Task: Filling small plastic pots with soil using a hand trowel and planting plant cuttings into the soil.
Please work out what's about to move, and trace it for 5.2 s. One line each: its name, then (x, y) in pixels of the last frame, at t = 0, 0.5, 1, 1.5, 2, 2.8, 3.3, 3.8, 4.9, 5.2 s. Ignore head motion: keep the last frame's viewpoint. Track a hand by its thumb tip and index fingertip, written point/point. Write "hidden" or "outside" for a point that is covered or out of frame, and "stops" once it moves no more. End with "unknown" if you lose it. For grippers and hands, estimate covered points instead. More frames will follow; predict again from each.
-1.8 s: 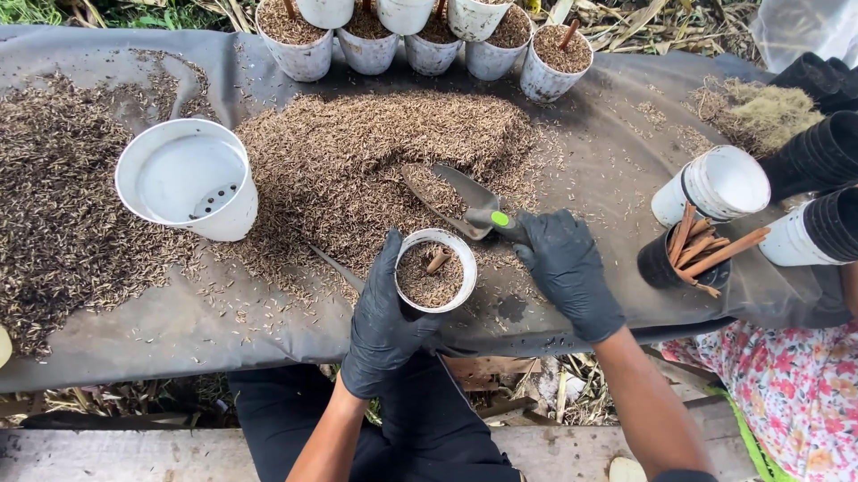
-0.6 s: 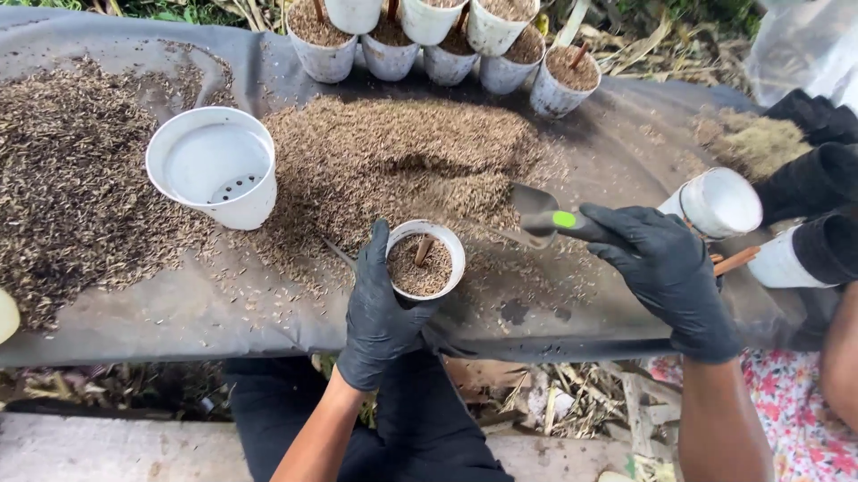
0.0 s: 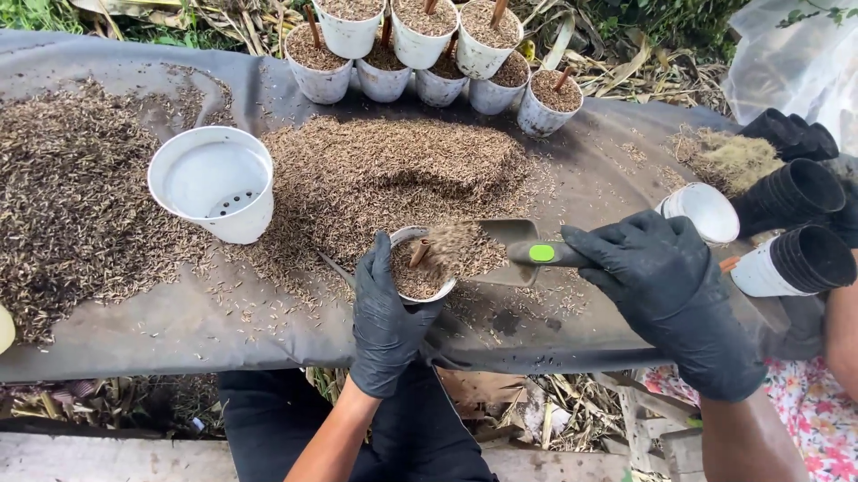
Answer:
hand trowel with green-accented handle: (528, 252) (525, 242) (569, 214) (480, 223) (550, 245) (548, 226) (538, 244) (537, 254) (484, 239) (526, 241)
small white plastic pot with soil and a cutting: (418, 268) (424, 271) (433, 266) (434, 266) (435, 269) (425, 264) (422, 265) (418, 268) (389, 264) (393, 256)
left hand: (442, 295)/(378, 233) (438, 314)/(385, 245) (444, 308)/(398, 231) (444, 303)/(402, 222) (454, 296)/(386, 222) (447, 294)/(385, 221) (446, 294)/(393, 215) (440, 298)/(384, 219) (418, 297)/(359, 222) (430, 282)/(358, 212)
right hand: (573, 265)/(568, 231) (607, 240)/(562, 207) (657, 265)/(613, 191) (513, 247)/(514, 235) (589, 267)/(584, 232) (585, 260)/(593, 229) (563, 271)/(597, 247) (562, 285)/(582, 248) (511, 267)/(513, 241) (557, 269)/(559, 241)

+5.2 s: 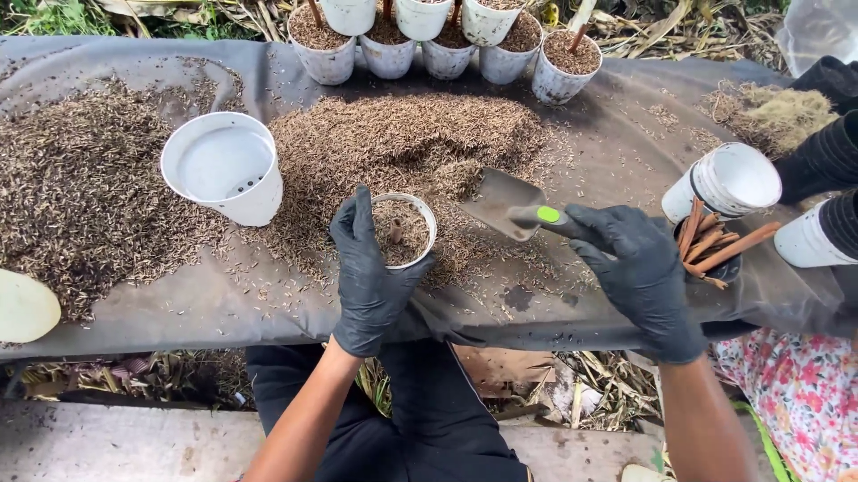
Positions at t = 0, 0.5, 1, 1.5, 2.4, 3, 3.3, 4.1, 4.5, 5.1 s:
hand trowel with green-accented handle: (536, 213) (528, 222) (548, 200) (495, 198) (537, 214) (530, 203) (537, 203) (545, 227) (539, 229) (537, 236)
small white plastic pot with soil and a cutting: (398, 232) (406, 232) (411, 228) (429, 250) (416, 232) (424, 225) (432, 232) stops
left hand: (437, 257)/(361, 188) (439, 241)/(370, 191) (440, 252)/(373, 189) (451, 273)/(388, 204) (454, 240)/(376, 181) (451, 245)/(390, 180) (458, 254)/(399, 187) (452, 255)/(415, 200) (452, 273)/(424, 212) (437, 278)/(419, 218)
right hand: (569, 241)/(571, 211) (579, 246)/(565, 208) (591, 208)/(591, 196) (528, 223)/(527, 200) (582, 230)/(574, 200) (585, 211)/(567, 199) (581, 221)/(582, 200) (589, 235)/(584, 225) (578, 244)/(587, 235) (582, 259)/(569, 236)

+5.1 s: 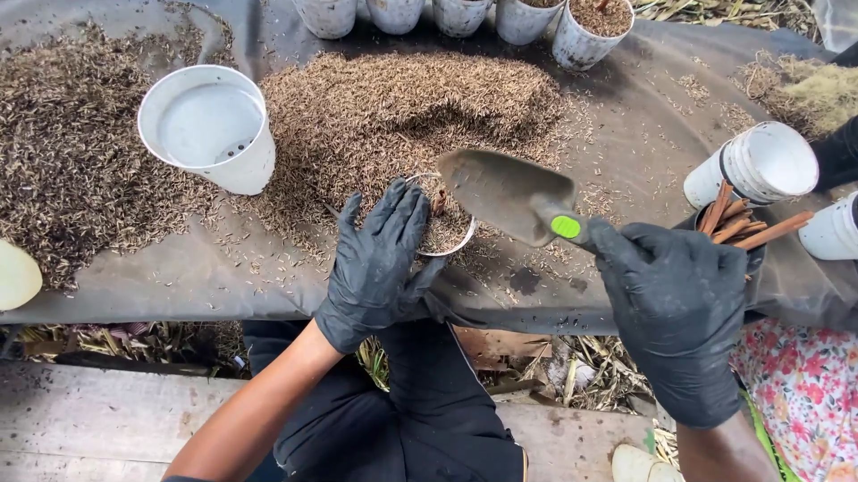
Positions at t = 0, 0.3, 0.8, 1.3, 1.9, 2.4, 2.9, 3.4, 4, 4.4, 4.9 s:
hand trowel with green-accented handle: (554, 220) (550, 222) (558, 209) (562, 212) (564, 218) (565, 212) (571, 199) (508, 176) (559, 190) (567, 208) (567, 215)
left hand: (443, 260)/(426, 195) (438, 261)/(422, 193) (443, 263)/(434, 185) (440, 263)/(432, 187) (439, 265)/(427, 195) (434, 261)/(430, 201) (438, 262)/(439, 205) (446, 269)/(444, 217) (430, 252)/(421, 178) (448, 250)/(421, 167) (456, 249)/(438, 165)
right hand: (601, 247)/(590, 222) (597, 249)/(586, 216) (595, 242)/(596, 209) (600, 248)/(606, 214) (584, 257)/(600, 231) (593, 248)/(601, 215) (602, 230)/(609, 207) (536, 204)/(539, 178) (593, 221)/(604, 189) (610, 229)/(612, 205) (624, 226)/(613, 211)

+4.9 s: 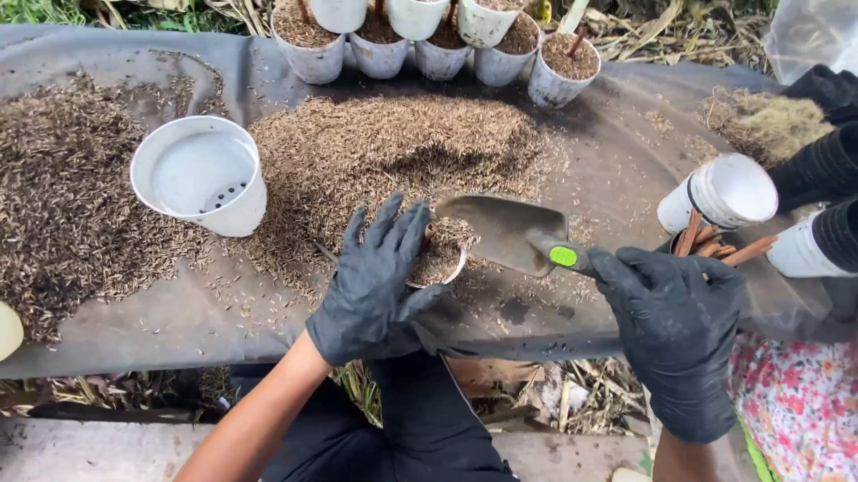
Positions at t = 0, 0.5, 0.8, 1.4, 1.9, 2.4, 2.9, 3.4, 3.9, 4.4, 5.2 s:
hand trowel with green-accented handle: (550, 250) (546, 253) (540, 256) (536, 262) (538, 268) (544, 269) (536, 262) (535, 269) (535, 262) (565, 245) (523, 241)
left hand: (445, 285)/(425, 205) (430, 281)/(419, 222) (432, 283)/(416, 206) (437, 278)/(423, 208) (432, 278)/(423, 214) (428, 276)/(424, 219) (460, 324)/(469, 270) (442, 312)/(449, 271) (423, 298)/(424, 248) (435, 289)/(432, 217) (420, 285)/(416, 214)
right hand: (604, 259)/(592, 247) (595, 276)/(589, 253) (600, 274)/(586, 250) (597, 274)/(581, 258) (589, 294)/(579, 274) (589, 297)/(579, 270) (583, 295)/(572, 261) (585, 296)/(574, 268) (581, 299)/(567, 268) (586, 286)/(601, 264) (557, 427)/(548, 419)

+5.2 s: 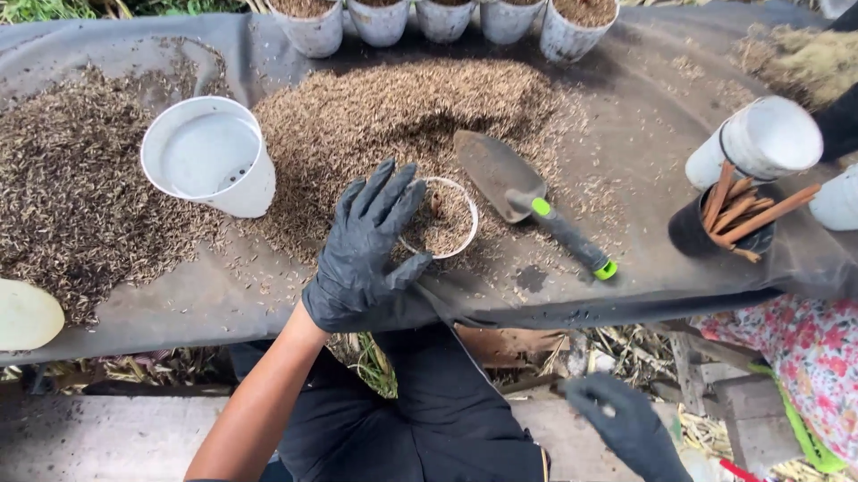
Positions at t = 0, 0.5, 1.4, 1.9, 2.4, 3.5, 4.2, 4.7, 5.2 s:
hand trowel with green-accented handle: (534, 202) (534, 202) (534, 202) (534, 202) (534, 202) (603, 224) (552, 184) (568, 211) (561, 206)
left hand: (429, 253)/(421, 181) (410, 244)/(398, 197) (404, 255)/(399, 215) (413, 249)/(394, 197) (434, 250)/(424, 186) (433, 257)/(430, 200) (440, 257)/(422, 188) (469, 242)/(403, 166) (469, 237)/(406, 165)
right hand: (578, 392)/(569, 384) (547, 479)/outside (548, 436)/(535, 434) (544, 435)/(536, 432) (565, 334)/(554, 306) (643, 262)/(649, 224) (603, 220)/(600, 196) (639, 242)/(634, 205) (649, 230)/(621, 197)

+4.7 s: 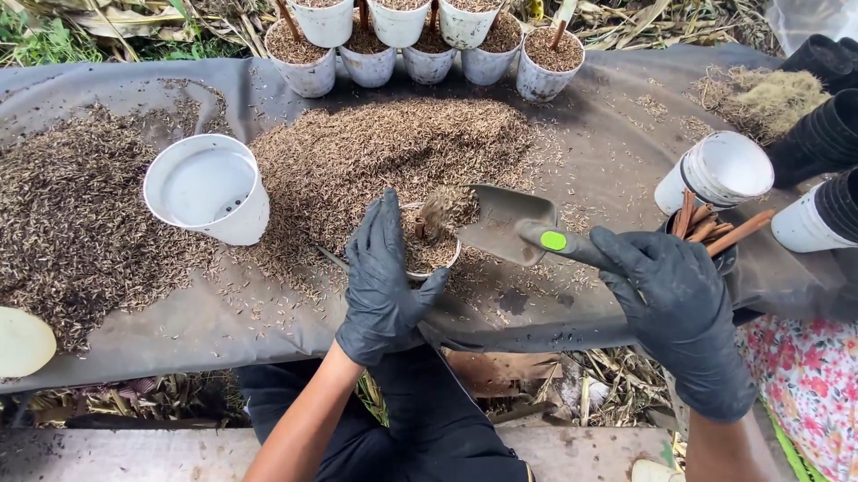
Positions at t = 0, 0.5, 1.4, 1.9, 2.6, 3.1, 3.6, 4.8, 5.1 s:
hand trowel with green-accented handle: (540, 236) (534, 229) (527, 228) (517, 230) (525, 238) (528, 234) (518, 243) (552, 222) (533, 216)
left hand: (449, 266)/(386, 196) (449, 261)/(388, 195) (442, 265)/(411, 196) (420, 265)/(404, 199) (420, 269)/(419, 198) (425, 268)/(422, 208) (422, 272)/(422, 207) (420, 269)/(416, 209) (417, 267)/(405, 201)
right hand: (606, 263)/(598, 229) (614, 252)/(584, 222) (595, 255)/(579, 224) (586, 258)/(576, 228) (589, 264)/(578, 237) (588, 269)/(581, 240) (587, 272)/(572, 242) (598, 271)/(604, 232) (576, 251)/(573, 226)

